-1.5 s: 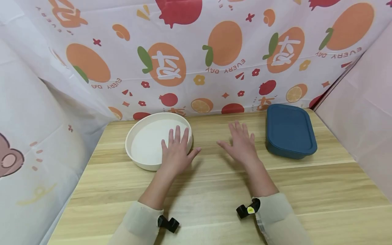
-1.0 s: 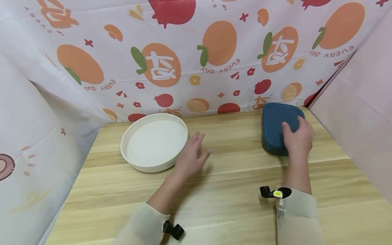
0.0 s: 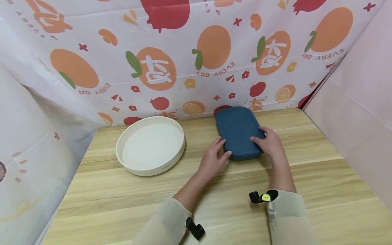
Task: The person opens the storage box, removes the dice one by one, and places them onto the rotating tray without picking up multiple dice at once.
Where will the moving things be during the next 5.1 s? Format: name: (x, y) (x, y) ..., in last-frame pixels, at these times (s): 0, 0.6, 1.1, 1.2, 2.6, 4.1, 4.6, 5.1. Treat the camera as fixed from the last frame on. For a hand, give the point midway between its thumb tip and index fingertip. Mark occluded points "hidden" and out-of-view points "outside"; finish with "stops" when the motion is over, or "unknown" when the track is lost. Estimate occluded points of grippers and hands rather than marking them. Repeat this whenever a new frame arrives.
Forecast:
dark blue storage box: (239, 137) (231, 137) (232, 136) (232, 137) (233, 133) stops
dark blue box lid: (239, 131) (231, 131) (232, 129) (232, 129) (270, 123) (272, 131) stops
left hand: (218, 146) (208, 144) (209, 147) (209, 147) (216, 155) (217, 155) (177, 154) (124, 169)
right hand: (247, 131) (225, 138) (213, 154) (213, 154) (284, 124) (291, 140) (286, 138) (283, 137)

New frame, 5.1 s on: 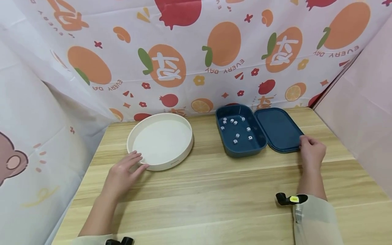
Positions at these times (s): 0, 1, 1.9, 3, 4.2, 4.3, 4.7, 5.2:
small white die: (235, 142) (235, 142) (234, 137) (175, 145) (168, 154) (168, 154) (168, 155) (169, 157)
right hand: (292, 136) (224, 144) (224, 139) (162, 145) (156, 156) (156, 155) (156, 155) (161, 145)

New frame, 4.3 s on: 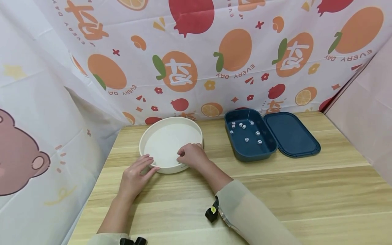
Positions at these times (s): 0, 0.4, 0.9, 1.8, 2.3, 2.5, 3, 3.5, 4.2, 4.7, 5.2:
small white die: (247, 140) (247, 140) (247, 140) (247, 140) (246, 140) (246, 140) (244, 137) (219, 128) (184, 151) (183, 156) hidden
right hand: (167, 158) (167, 157) (173, 147) (239, 135) (235, 140) (234, 140) (233, 138) (207, 129) (172, 152) (173, 159) (172, 158)

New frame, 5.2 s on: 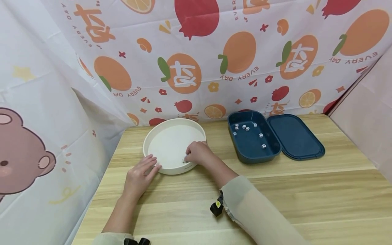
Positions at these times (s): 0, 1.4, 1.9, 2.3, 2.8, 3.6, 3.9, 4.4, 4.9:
small white die: (263, 146) hidden hidden (253, 147) (249, 147) hidden hidden (225, 127) (191, 145)
right hand: (175, 159) (243, 141) (249, 148) (241, 147) (237, 149) (236, 148) (237, 147) (214, 129) (179, 146)

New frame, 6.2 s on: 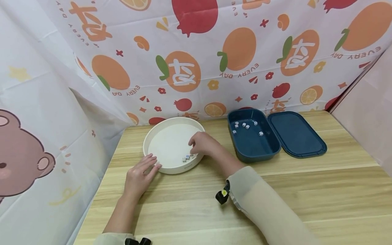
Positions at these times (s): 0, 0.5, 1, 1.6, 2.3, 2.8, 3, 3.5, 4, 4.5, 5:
small white die: (261, 133) hidden hidden (248, 139) (246, 139) (246, 141) (245, 136) (221, 126) (192, 143) (193, 150) hidden
right hand: (181, 149) (228, 125) (241, 133) (238, 138) (236, 141) (235, 142) (234, 137) (210, 127) (181, 144) (181, 148) (183, 152)

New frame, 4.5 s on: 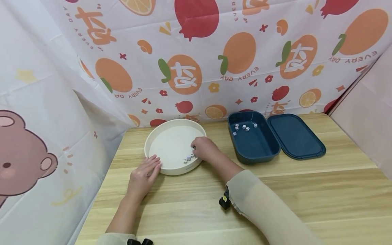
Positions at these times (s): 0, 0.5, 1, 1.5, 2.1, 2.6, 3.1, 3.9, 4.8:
right hand: (182, 149) (184, 153) (183, 153) (181, 148) (208, 119) (226, 128) (224, 134) stops

